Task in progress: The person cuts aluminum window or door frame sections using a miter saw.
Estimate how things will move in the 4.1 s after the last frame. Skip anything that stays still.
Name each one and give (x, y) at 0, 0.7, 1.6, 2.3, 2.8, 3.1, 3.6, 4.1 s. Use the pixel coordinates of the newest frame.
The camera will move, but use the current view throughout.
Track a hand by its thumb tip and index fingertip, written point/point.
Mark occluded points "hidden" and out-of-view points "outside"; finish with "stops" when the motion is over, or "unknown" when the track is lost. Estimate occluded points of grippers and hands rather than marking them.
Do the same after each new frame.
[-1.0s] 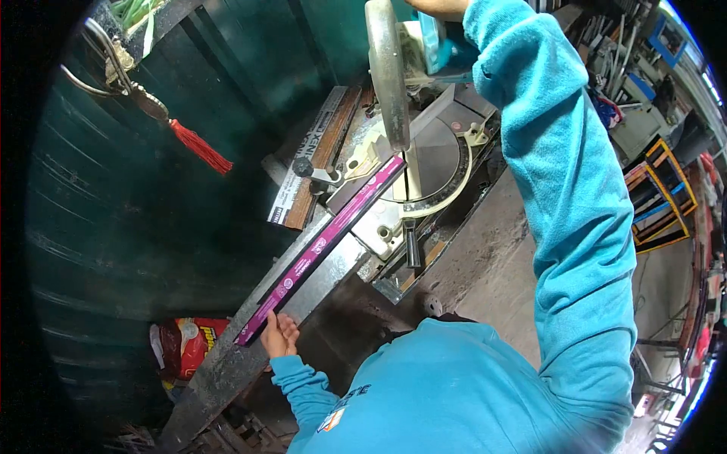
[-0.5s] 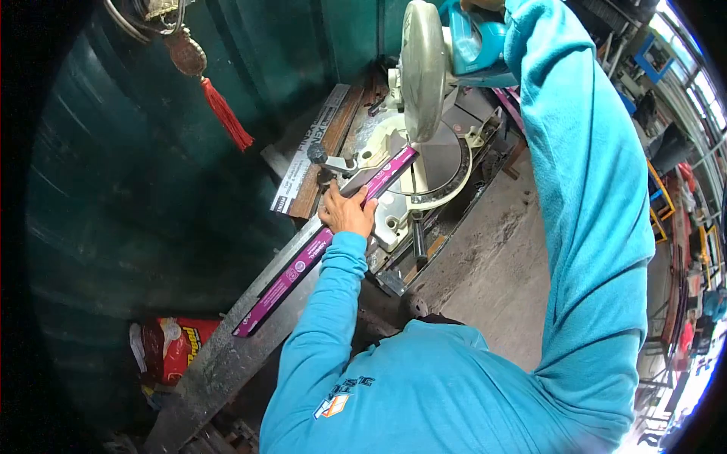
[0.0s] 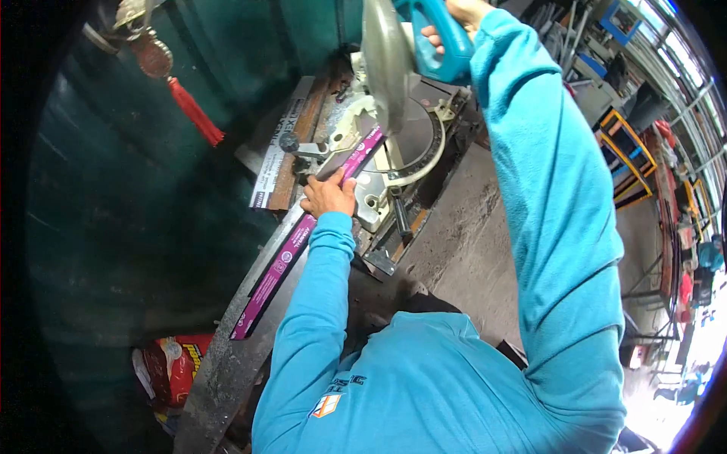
black aluminum frame section with purple film: (307, 226) (299, 234) hidden (317, 196) (296, 230) (304, 230) (343, 248) (419, 273)
teal miter saw head with blade guard: (409, 48) (447, 90) (475, 96) (475, 102) (447, 64) (432, 48) (432, 45) (479, 55)
left hand: (351, 183)/(339, 170) (351, 183)/(339, 171) (340, 183)/(330, 175) (341, 182)/(331, 171) (341, 185)/(330, 173) (350, 190)/(337, 177) (366, 235)/(355, 219) (439, 279)/(423, 265)
right hand: outside/(413, 17) (453, 56)/(442, 72) (468, 84)/(451, 98) (463, 106)/(451, 113) (454, 11)/(440, 30) outside/(417, 1) outside/(419, 3) (448, 38)/(460, 8)

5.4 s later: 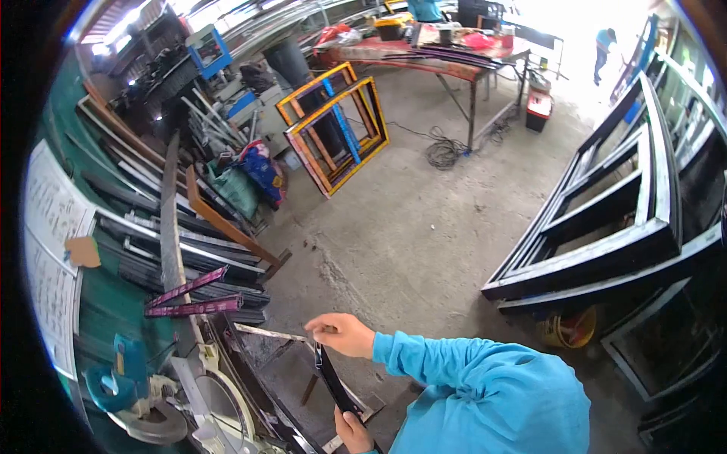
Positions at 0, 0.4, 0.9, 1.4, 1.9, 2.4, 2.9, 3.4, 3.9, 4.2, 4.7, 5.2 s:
black aluminum frame section with purple film: (346, 409) (346, 416) (345, 418) (352, 425) (359, 432) (345, 425) (334, 417) (314, 435) (306, 439) outside outside outside
left hand: (349, 414)/(336, 400) (348, 422)/(335, 410) (347, 426)/(334, 414) (348, 422)/(338, 413) (352, 425)/(358, 428) (346, 428)/(337, 419) (336, 424)/(335, 415) (316, 446)/(333, 432) outside/(313, 444) outside outside outside
right hand: (315, 338)/(307, 332) (266, 403)/(245, 405) (285, 386)/(266, 387) (282, 435)/(248, 425) outside/(226, 452) (275, 378)/(265, 363) (301, 363)/(295, 352) (281, 396)/(271, 384) (274, 402)/(266, 392) (265, 382)/(261, 376) (189, 446)/(181, 436) (70, 354)/(79, 347)

